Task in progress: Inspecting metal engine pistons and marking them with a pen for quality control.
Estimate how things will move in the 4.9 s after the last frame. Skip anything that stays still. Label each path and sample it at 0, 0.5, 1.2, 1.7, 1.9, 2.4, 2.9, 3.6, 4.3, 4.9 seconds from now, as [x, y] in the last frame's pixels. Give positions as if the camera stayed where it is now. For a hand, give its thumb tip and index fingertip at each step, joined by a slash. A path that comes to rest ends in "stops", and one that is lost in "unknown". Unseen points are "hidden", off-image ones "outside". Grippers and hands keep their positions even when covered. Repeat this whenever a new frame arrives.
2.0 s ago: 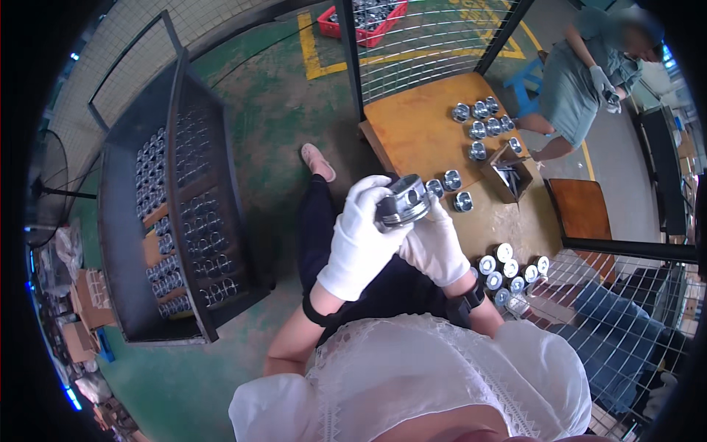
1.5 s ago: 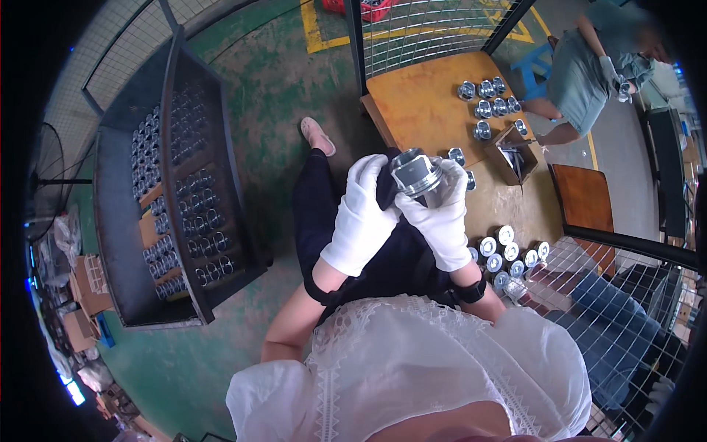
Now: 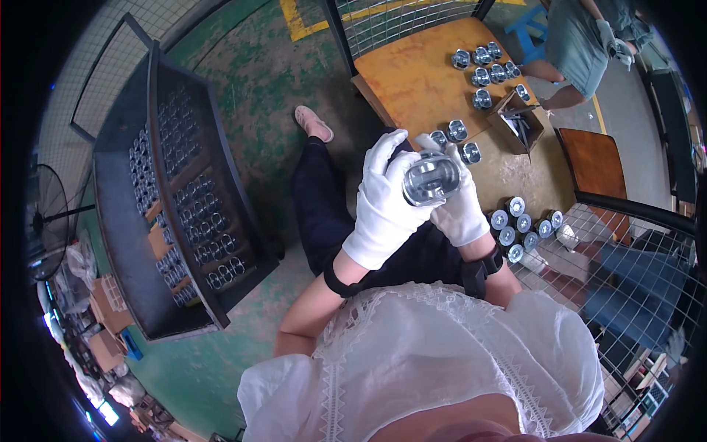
silver metal piston: [431, 180] [446, 167] [455, 163] stops
silver metal piston: hidden hidden [481, 234] [475, 232] [474, 228] [426, 162] [367, 145] [401, 157] [402, 153] [393, 148]
left hand: [433, 194]/[415, 157] [428, 186]/[415, 139] [387, 189]/[383, 164] [375, 199]/[369, 173] [375, 198]/[367, 174] [423, 194]/[413, 150] [357, 161]/[362, 151] [405, 182]/[389, 146] [411, 177]/[378, 127] [396, 172]/[372, 144]
right hand: [463, 145]/[420, 140] [447, 168]/[449, 164] [470, 200]/[484, 194] [467, 239]/[477, 222] [467, 236]/[476, 222] [460, 145]/[417, 142] [435, 131]/[385, 157] [411, 148]/[379, 149] [427, 149]/[423, 132] [435, 132]/[380, 141]

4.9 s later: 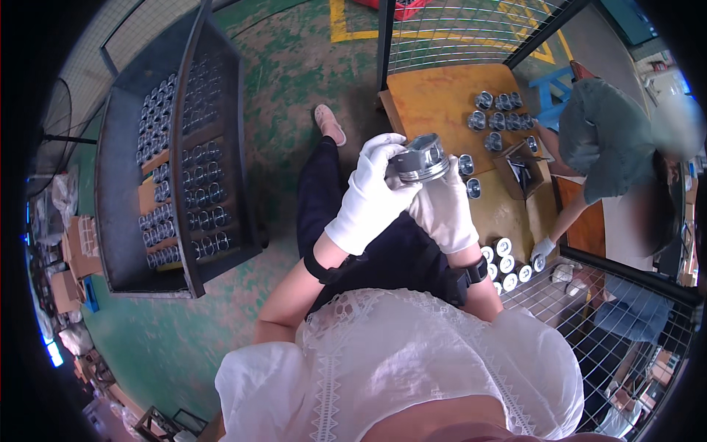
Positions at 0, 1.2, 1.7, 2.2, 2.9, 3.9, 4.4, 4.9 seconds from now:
silver metal piston: [421, 159] [428, 161] [427, 162] [420, 167] [419, 174] [371, 163] [349, 168] [394, 151]
left hand: [416, 182]/[403, 151] [418, 184]/[409, 153] [423, 184]/[411, 155] [424, 185]/[416, 157] [415, 189]/[416, 162] [372, 179]/[370, 148] [356, 182]/[353, 154] [390, 172]/[385, 148]
right hand: [458, 155]/[407, 151] [460, 155]/[418, 151] [459, 158]/[419, 152] [434, 167]/[431, 147] [580, 199]/[590, 188] [522, 174]/[522, 175] [502, 175]/[504, 174] [511, 142]/[511, 137]

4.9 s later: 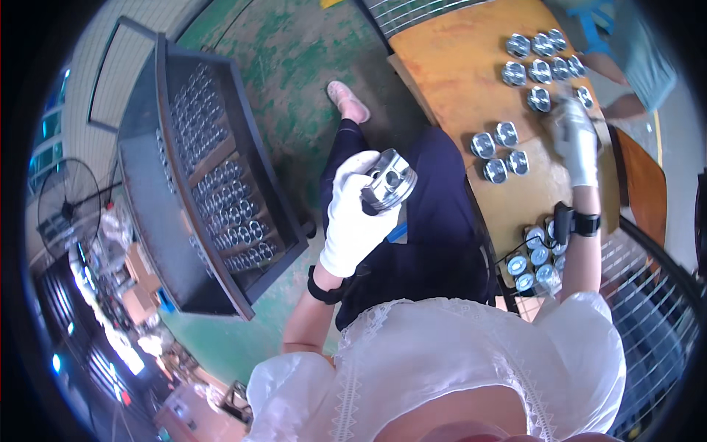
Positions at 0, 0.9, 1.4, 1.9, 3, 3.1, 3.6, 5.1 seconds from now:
silver metal piston: [388, 181] [375, 288] [333, 338] [339, 267] [336, 257] [335, 257] [338, 192] hidden
black marker pen: hidden [335, 211] [525, 183] [421, 333] [428, 306] [434, 296] [489, 252] [452, 245]
black marker cap: hidden [336, 255] [312, 255] [292, 254] [289, 247] [288, 247] hidden [392, 264]
left hand: [392, 200]/[374, 183] [376, 310]/[358, 273] [308, 340]/[319, 308] [346, 272]/[315, 273] [341, 262]/[316, 263] [341, 262]/[315, 262] [341, 203]/[328, 190] [390, 275]/[388, 287]
right hand: [559, 114]/[557, 105] [311, 207]/[332, 222] [558, 151]/[537, 178] [383, 326]/[390, 319] [389, 293]/[394, 292] [399, 286]/[402, 286] [456, 231]/[450, 227] [414, 259]/[417, 253]

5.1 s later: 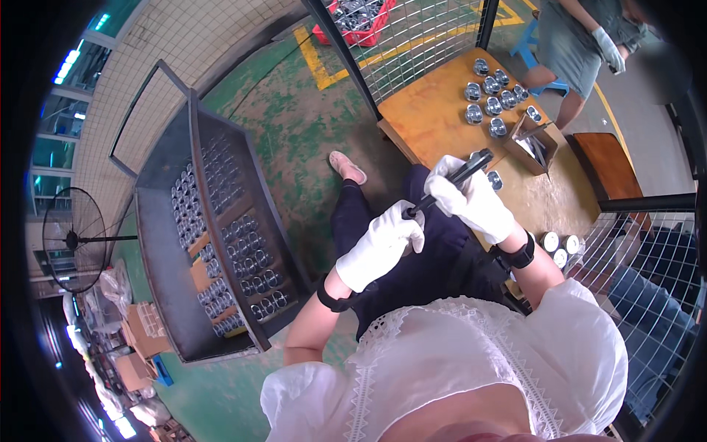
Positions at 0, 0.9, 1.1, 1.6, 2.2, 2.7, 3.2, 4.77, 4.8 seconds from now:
silver metal piston: [518, 261] [518, 261] [518, 261] [523, 250] [487, 224] [423, 196] [398, 161] [420, 168] [419, 168]
black marker pen: [451, 182] [510, 161] hidden hidden hidden hidden hidden hidden hidden
left hand: [412, 235]/[412, 245] [424, 194]/[429, 187] [373, 206]/[374, 198] [381, 219]/[380, 211] [398, 233]/[394, 224] [425, 220]/[415, 195] [383, 185]/[377, 170] [414, 197]/[383, 159] [416, 196]/[383, 158]
right hand: [428, 184]/[430, 189] [531, 156]/[525, 165] [530, 150]/[523, 155] [507, 247]/[522, 242] [483, 224]/[493, 219] [455, 178]/[426, 187] [442, 149]/[399, 177] [403, 197]/[409, 164] [412, 188]/[415, 161]

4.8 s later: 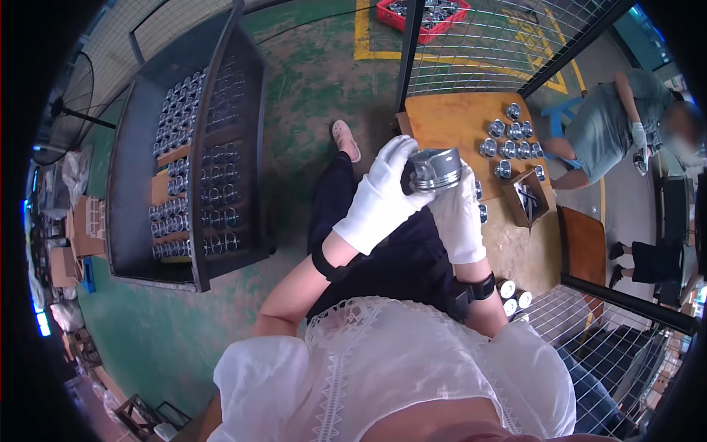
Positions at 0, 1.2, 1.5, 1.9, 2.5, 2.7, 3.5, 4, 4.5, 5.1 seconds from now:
silver metal piston: [434, 170] [420, 180] [426, 186] [442, 188] [396, 167] [395, 166] [393, 179] [394, 178] [398, 183] [429, 174]
small open cardboard box: [526, 198] [526, 198] [526, 198] [526, 198] [527, 199] [525, 206] [506, 238] stops
left hand: [427, 194]/[415, 145] [433, 194]/[421, 167] [415, 197]/[421, 173] [421, 202]/[415, 181] [380, 189]/[373, 171] [379, 189]/[371, 171] [377, 199]/[371, 179] [377, 199]/[371, 180] [381, 203]/[375, 185] [410, 199]/[400, 175]
right hand: [425, 185]/[438, 162] [435, 181]/[404, 180] [444, 177]/[409, 173] [442, 183]/[409, 188] [513, 208]/[516, 207] [509, 220]/[510, 223] [506, 232]/[506, 235] [489, 231]/[504, 232] [489, 231]/[493, 237] [531, 220]/[529, 222]

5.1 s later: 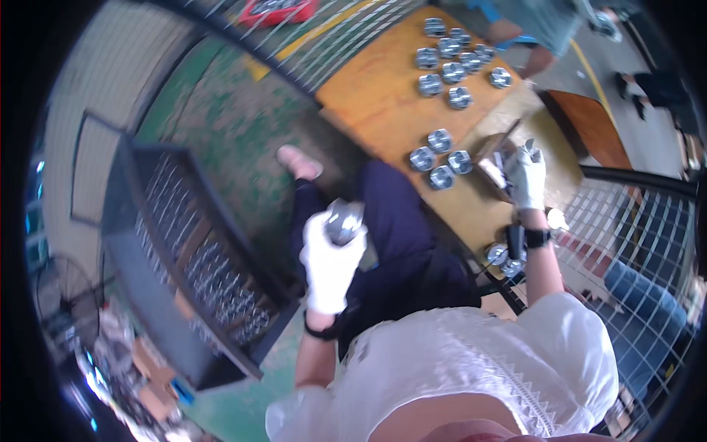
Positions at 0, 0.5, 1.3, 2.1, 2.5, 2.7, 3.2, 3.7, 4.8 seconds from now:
silver metal piston: [344, 222] [325, 261] [329, 260] stops
small flat metal blade: [529, 147] [362, 250] [351, 259] [351, 258] [351, 256] stops
left hand: [358, 231]/[332, 216] [342, 263]/[317, 258] [339, 275]/[319, 260] unknown
right hand: [517, 148]/[516, 152] [372, 257]/[365, 251] [338, 284]/[367, 262] [335, 283]/[368, 262] [335, 282]/[370, 261] [336, 280]/[372, 260] [338, 280]/[370, 259] [338, 279]/[373, 258] [342, 275]/[375, 258]

